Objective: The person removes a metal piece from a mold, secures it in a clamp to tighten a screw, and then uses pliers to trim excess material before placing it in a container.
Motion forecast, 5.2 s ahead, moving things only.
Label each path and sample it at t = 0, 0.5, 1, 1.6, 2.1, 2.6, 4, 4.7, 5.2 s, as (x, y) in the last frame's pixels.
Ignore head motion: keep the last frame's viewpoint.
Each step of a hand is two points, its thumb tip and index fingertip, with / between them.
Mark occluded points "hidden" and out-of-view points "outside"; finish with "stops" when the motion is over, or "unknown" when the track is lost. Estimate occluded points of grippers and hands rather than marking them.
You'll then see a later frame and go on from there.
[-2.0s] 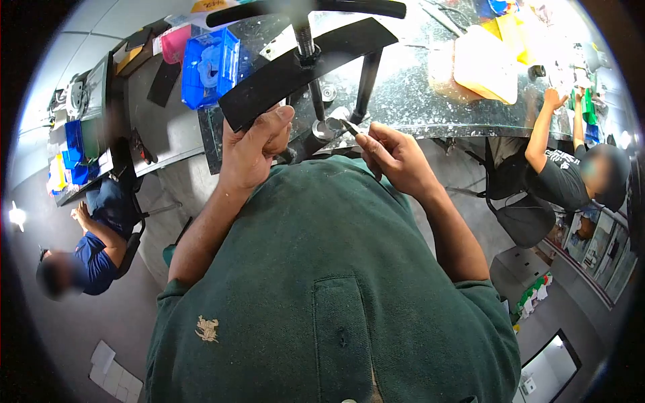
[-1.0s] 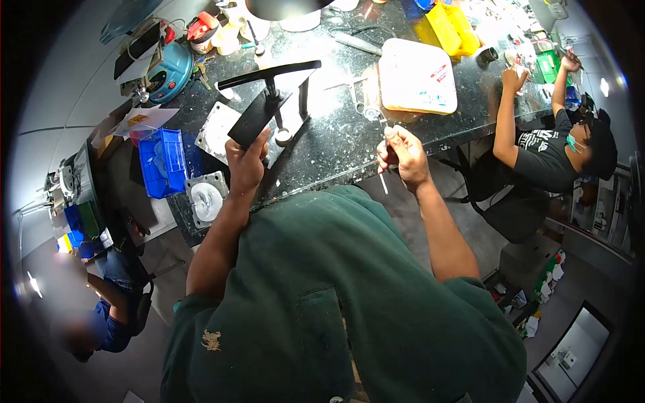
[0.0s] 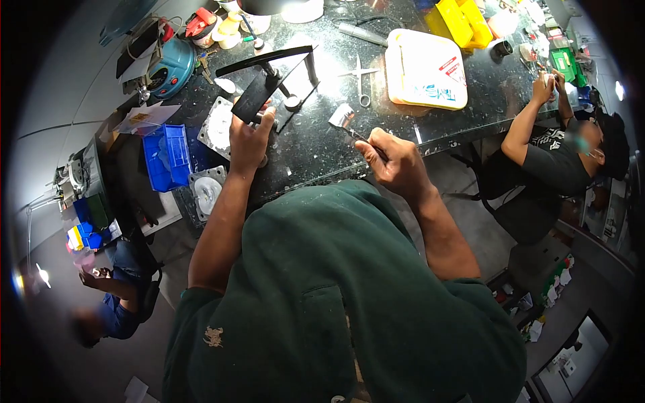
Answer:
metal pliers: (369, 144) (366, 143) (349, 149) (468, 91) (453, 104) (403, 140) (434, 116) (403, 108) (278, 145)
small cylindrical metal piece: (342, 116) (337, 115) (323, 129) (298, 150) (281, 163) (279, 158) (276, 144) (273, 139) (246, 150)
square plastic container with pink contents: (423, 79) (423, 79) (423, 79) (422, 78) (403, 100) (346, 146) (340, 128) stops
yellow plastic lid with writing: (427, 69) (427, 69) (427, 69) (427, 68) (411, 76) (346, 140) (416, 76) (405, 84) (405, 84)
left hand: (271, 111)/(266, 104) (270, 117)/(252, 106) (266, 138)/(265, 131) (288, 142)/(308, 140) (271, 158)/(290, 152) (266, 153)/(284, 148) (265, 141)/(279, 136) (256, 134)/(274, 134) (232, 146)/(244, 144)
right hand: (360, 146)/(377, 150) (357, 146)/(374, 149) (349, 157)/(366, 163) (448, 87)/(457, 95) (442, 103)/(454, 109) (395, 141)/(412, 148) (446, 82)/(436, 79) (407, 104)/(400, 111) (284, 153)/(292, 137)

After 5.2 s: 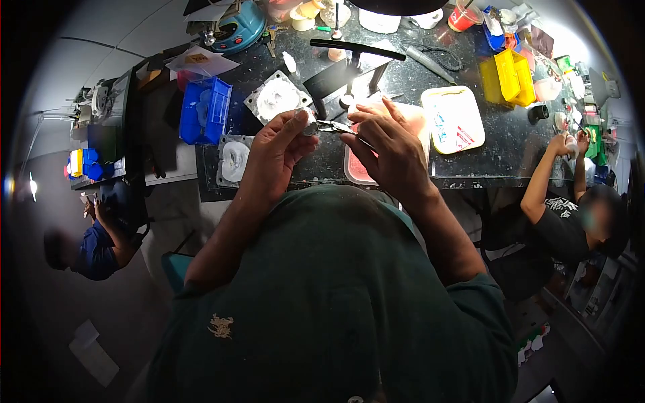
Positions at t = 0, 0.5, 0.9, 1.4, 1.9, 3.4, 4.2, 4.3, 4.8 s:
metal pliers: (346, 129) (337, 122) (321, 126) (316, 152) (282, 144) (281, 173) (263, 170) (263, 169) (273, 156)
small cylindrical metal piece: (309, 124) (309, 123) (298, 121) (292, 130) (251, 139) (259, 166) (250, 154) (248, 155) (245, 148)
left hand: (299, 115)/(308, 118) (302, 113)/(306, 120) (287, 114)/(296, 116) (275, 124)/(295, 116) (238, 139)/(250, 131) (250, 142)/(255, 169) (235, 139)/(257, 156) (235, 143)/(257, 165) (234, 135)/(247, 155)
right hand: (349, 139)/(361, 127) (343, 137)/(359, 134) (329, 137)/(345, 139) (327, 141)/(337, 158) (286, 156)/(297, 145) (282, 186)/(299, 189) (270, 177)/(274, 193) (273, 172)/(272, 191) (277, 169)/(291, 164)

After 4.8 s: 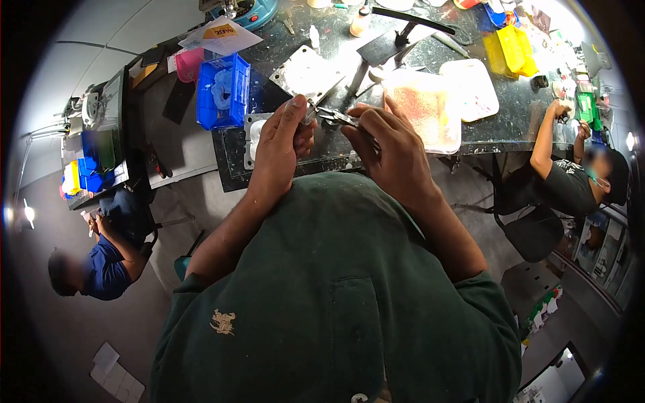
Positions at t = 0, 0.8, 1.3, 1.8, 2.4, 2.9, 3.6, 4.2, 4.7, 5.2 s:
metal pliers: (343, 119) (340, 115) (339, 140) (335, 148) (344, 135) (337, 129) (339, 146) (336, 126) (338, 118) (335, 115)
small cylindrical metal piece: (307, 112) (290, 107) (304, 125) (307, 129) (303, 128) (305, 125) (306, 139) (311, 120) (297, 116) (303, 117)
left hand: (296, 98)/(309, 120) (301, 98)/(307, 124) (282, 108)/(316, 130) (287, 98)/(310, 125) (295, 103)/(298, 135) (301, 105)/(295, 143) (288, 126)/(313, 137) (291, 98)/(297, 133) (281, 95)/(289, 135) (289, 97)/(291, 135)
right hand: (349, 132)/(363, 127) (346, 131)/(358, 129) (356, 131)/(348, 154) (353, 143)/(347, 165) (355, 147)/(363, 154) (345, 147)/(360, 142) (362, 138)/(345, 160) (350, 131)/(342, 145) (349, 134)/(354, 138) (346, 134)/(357, 128)

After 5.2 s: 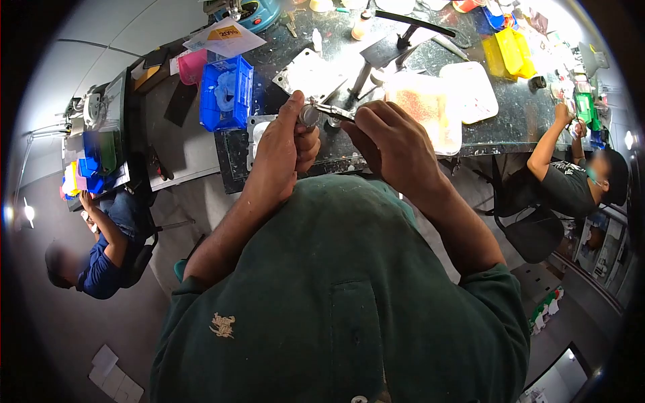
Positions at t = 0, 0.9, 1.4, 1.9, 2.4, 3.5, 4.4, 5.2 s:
metal pliers: (340, 114) (332, 127) (345, 113) (337, 113) (335, 125) (340, 123) (335, 115) (328, 104)
small cylindrical metal piece: (308, 116) (305, 111) (296, 102) (290, 102) (296, 111) (295, 114) (310, 112) (294, 105)
left hand: (295, 96)/(296, 133) (287, 94)/(309, 113) (289, 92)/(300, 114) (302, 99)/(300, 123) (296, 105)/(307, 119) (281, 92)/(286, 130) (288, 93)/(301, 133) (272, 92)/(296, 126)
right hand: (350, 132)/(361, 127) (349, 129)/(342, 145) (350, 129)/(359, 124) (346, 135)/(355, 129) (351, 129)/(348, 148) (347, 136)/(357, 137) (335, 127)/(347, 125) (339, 122)/(346, 113)

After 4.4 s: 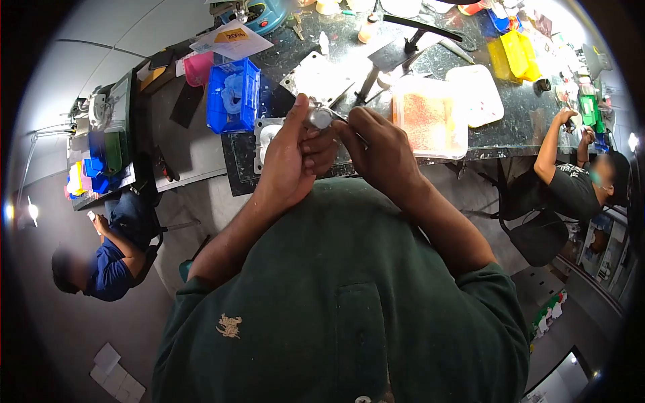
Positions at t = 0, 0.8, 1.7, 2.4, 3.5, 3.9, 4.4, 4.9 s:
metal pliers: (344, 120) (337, 109) (334, 106) (337, 105) (338, 117) (341, 118) (348, 113) (340, 116)
small cylindrical metal piece: (319, 118) (303, 110) (294, 105) (301, 115) (308, 125) (306, 124) (295, 120) (299, 124)
left hand: (297, 98)/(311, 139) (281, 97)/(306, 132) (275, 96)/(299, 129) (276, 92)/(291, 135) (292, 103)/(292, 145) (284, 103)/(291, 146) (270, 95)/(283, 135) (279, 98)/(282, 137)
right hand: (344, 133)/(355, 130) (348, 128)/(355, 119) (342, 122)/(357, 116) (350, 120)/(360, 112) (360, 135)/(355, 119) (349, 138)/(369, 134) (359, 128)/(371, 133) (351, 135)/(365, 124)

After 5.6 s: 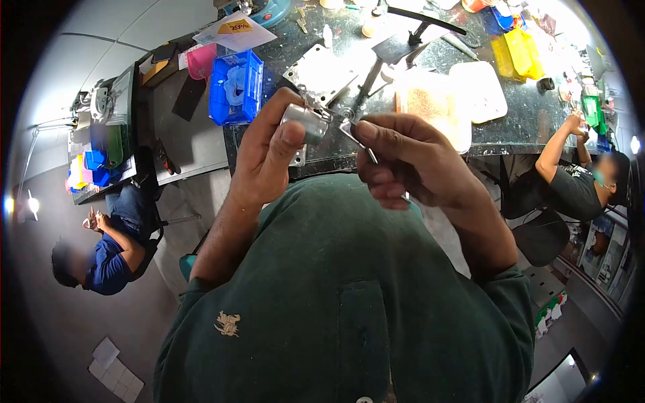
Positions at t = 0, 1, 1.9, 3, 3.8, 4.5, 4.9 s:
metal pliers: (349, 130) (345, 110) (340, 140) (343, 109) (342, 112) stops
small cylindrical metal piece: (305, 124) (286, 104) (302, 132) (307, 114) stops
left hand: (283, 116)/(305, 110) (296, 95)/(303, 116) (282, 119)/(305, 126) (294, 94)/(289, 139) (293, 94)/(290, 138) (292, 94)/(295, 138) (292, 95)/(296, 138)
right hand: (369, 123)/(364, 155) (352, 127)/(366, 119) (361, 127)/(364, 157) (351, 127)/(360, 118) (344, 127)/(356, 120) (353, 134)/(355, 122) (347, 132)/(357, 125)

